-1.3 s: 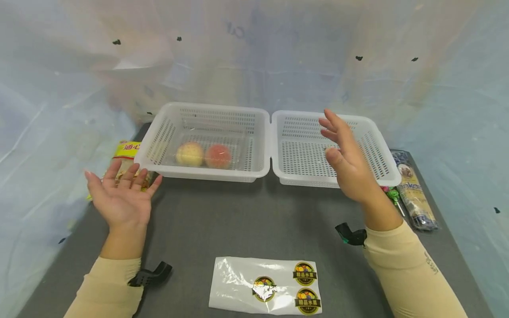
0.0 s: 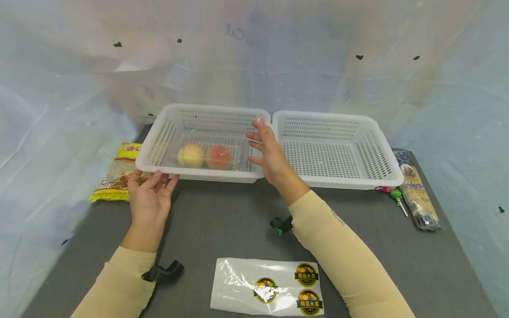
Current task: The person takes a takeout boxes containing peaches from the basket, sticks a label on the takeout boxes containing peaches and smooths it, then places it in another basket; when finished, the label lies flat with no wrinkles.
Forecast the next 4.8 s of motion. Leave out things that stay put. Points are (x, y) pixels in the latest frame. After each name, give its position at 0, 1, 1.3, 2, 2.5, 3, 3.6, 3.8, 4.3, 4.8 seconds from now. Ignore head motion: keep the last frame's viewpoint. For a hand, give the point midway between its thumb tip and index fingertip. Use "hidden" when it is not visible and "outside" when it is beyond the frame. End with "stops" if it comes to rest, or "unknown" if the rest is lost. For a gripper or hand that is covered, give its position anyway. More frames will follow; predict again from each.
clear plastic takeout box with two peaches: (210, 147) (209, 147) (208, 148) (204, 142) (199, 126) (205, 123) (223, 151) (232, 167) (257, 205) (270, 221)
right hand: (251, 122) (231, 135) (231, 144) (229, 132) (236, 119) (248, 120) (275, 145) (284, 160) (303, 194) (311, 209)

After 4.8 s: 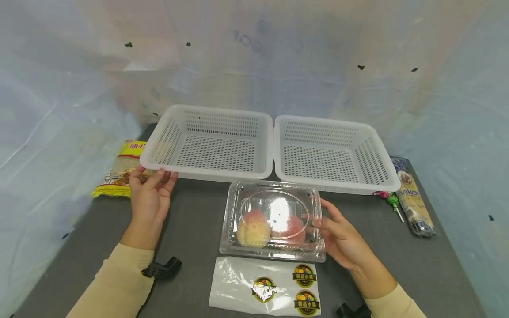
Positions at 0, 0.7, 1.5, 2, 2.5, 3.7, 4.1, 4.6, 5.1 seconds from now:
white sticker backing sheet: (265, 286) (265, 286) (265, 286) (265, 286) (259, 274) (267, 198) (268, 199) (273, 195) (287, 199)
round black and gold fruit label: (264, 289) (264, 289) (264, 289) (264, 289) (268, 279) (277, 202) (276, 205) (283, 203) (301, 190)
left hand: (150, 165) (148, 168) (181, 211) (216, 261) (225, 260) (240, 177) (241, 177) (245, 178) (250, 187)
right hand: (311, 210) (315, 211) (329, 200) (346, 187) (345, 178) (286, 187) (280, 201) (290, 197) (310, 186)

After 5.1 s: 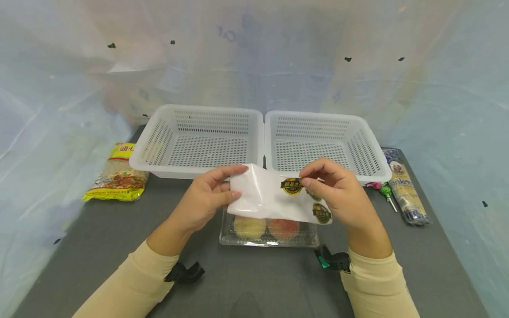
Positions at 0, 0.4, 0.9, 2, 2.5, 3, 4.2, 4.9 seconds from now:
white sticker backing sheet: (278, 194) (280, 241) (274, 264) (270, 267) stops
round black and gold fruit label: (292, 185) (298, 173) (290, 186) (272, 200) (271, 194) (270, 198) (269, 204) (269, 204)
left hand: (241, 184) (245, 227) (229, 263) (260, 202) (260, 193) (263, 200) (262, 204) (262, 206)
right hand: (300, 181) (306, 170) (298, 186) (276, 198) (275, 197) (274, 199) (271, 205) (271, 206)

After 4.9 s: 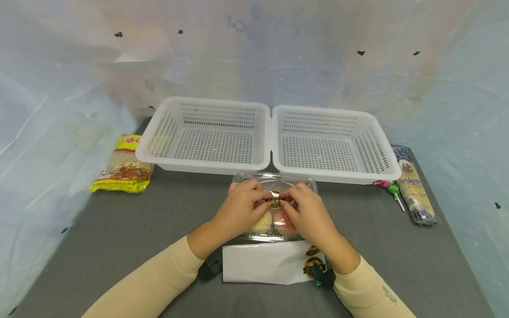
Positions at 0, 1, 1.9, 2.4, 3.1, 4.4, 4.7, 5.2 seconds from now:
left hand: (268, 202) (268, 224) (264, 225) (266, 219) (260, 220) (212, 170) (208, 173) (222, 183)
right hand: (277, 202) (276, 209) (277, 218) (277, 221) (284, 221) (387, 160) (396, 171) (392, 182)

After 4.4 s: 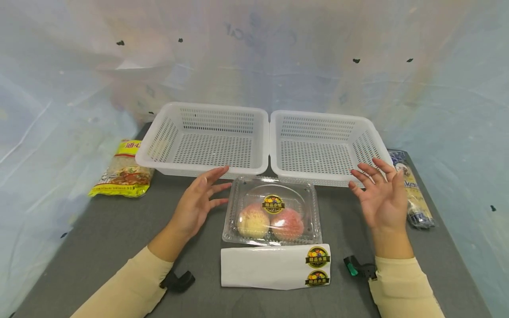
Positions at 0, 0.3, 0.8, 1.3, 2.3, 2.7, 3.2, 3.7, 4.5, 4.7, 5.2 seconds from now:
clear plastic takeout box with two peaches: (272, 211) (272, 211) (272, 211) (274, 212) (273, 213) (277, 221) (291, 211) (301, 174) (316, 142) (319, 143) (326, 148)
white sticker backing sheet: (275, 268) (275, 268) (275, 268) (275, 268) (275, 268) (280, 272) (268, 254) (265, 226) (261, 224) stops
round black and gold fruit label: (273, 205) (273, 205) (273, 205) (275, 206) (275, 209) (277, 216) (288, 203) (299, 166) (316, 132) (322, 134) (330, 141)
left hand: (211, 174) (207, 177) (221, 186) (232, 200) (231, 203) (233, 209) (240, 195) (249, 162) (273, 130) (281, 129) (295, 132)
right hand: (383, 163) (392, 174) (389, 185) (378, 176) (374, 177) stops

